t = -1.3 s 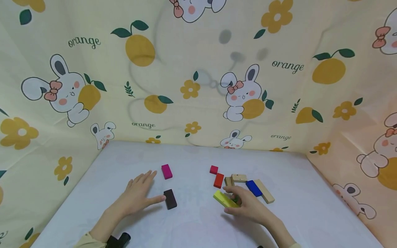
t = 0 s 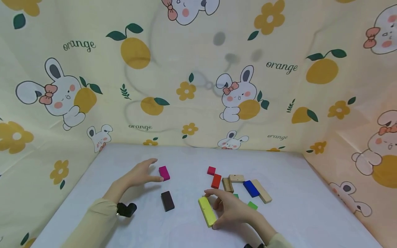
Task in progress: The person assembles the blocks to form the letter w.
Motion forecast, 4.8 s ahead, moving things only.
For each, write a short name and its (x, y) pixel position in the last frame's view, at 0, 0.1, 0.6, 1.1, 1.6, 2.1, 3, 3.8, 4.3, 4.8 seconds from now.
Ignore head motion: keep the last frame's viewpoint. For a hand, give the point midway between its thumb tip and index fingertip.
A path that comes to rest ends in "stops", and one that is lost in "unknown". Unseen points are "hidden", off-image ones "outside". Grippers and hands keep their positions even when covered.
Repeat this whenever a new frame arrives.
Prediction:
long yellow block: (208, 211) (207, 211) (204, 213) (204, 212) (205, 213) (204, 213) (197, 214) (195, 212) stops
magenta block: (164, 173) (164, 173) (164, 173) (164, 173) (168, 175) (179, 181) (184, 186) stops
left hand: (164, 169) (165, 169) (168, 172) (168, 171) (171, 172) (183, 178) (188, 182) (188, 185) stops
right hand: (211, 208) (210, 209) (208, 209) (208, 209) (208, 209) (208, 208) (200, 210) (199, 209) stops

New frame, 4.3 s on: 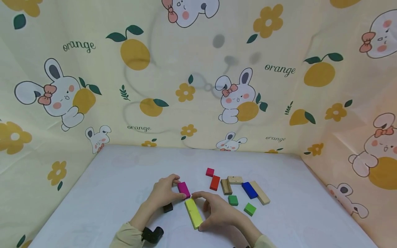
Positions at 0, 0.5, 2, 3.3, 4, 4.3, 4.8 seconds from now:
right hand: (198, 210) (196, 209) (196, 204) (196, 205) (196, 207) (196, 208) (206, 205)

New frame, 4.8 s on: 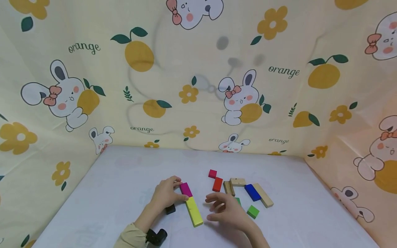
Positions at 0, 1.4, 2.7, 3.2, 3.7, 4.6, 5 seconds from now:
dark green cube: (238, 200) (238, 200) (235, 203) (235, 203) (234, 203) (217, 217) (213, 225)
right hand: (209, 206) (237, 198) (239, 202) (239, 202) (238, 202) (220, 214) (215, 221)

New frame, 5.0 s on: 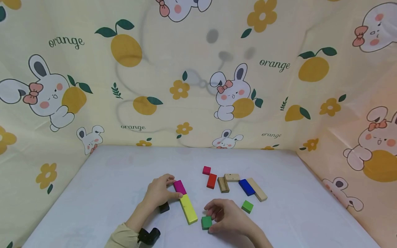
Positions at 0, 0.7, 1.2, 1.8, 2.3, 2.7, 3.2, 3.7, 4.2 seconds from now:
left hand: (182, 187) (182, 187) (182, 186) (182, 186) (182, 185) (176, 184) (167, 200) stops
right hand: (209, 218) (205, 220) (205, 220) (205, 220) (205, 220) (205, 220) (205, 220) (205, 220) (242, 197)

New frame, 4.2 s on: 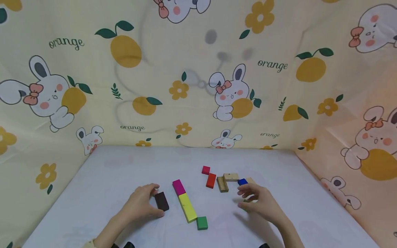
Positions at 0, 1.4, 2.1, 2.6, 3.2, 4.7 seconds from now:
dark brown block: (162, 201) (161, 201) (177, 192) (200, 195) (208, 205) (209, 209)
left hand: (166, 201) (165, 199) (181, 190) (206, 193) (213, 200) (189, 193)
right hand: (241, 196) (248, 185) stops

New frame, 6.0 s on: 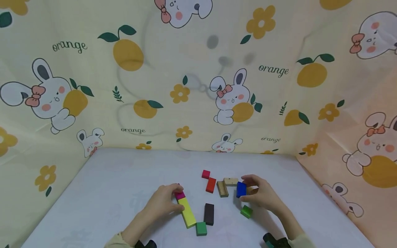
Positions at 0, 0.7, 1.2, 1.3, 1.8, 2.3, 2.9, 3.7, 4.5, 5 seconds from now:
blue block: (241, 189) (218, 197) (215, 198) (214, 197) (212, 195) stops
right hand: (243, 187) (221, 194) (218, 194) (217, 193) (217, 190) (217, 192) (217, 192) (217, 181) (207, 173) (209, 174)

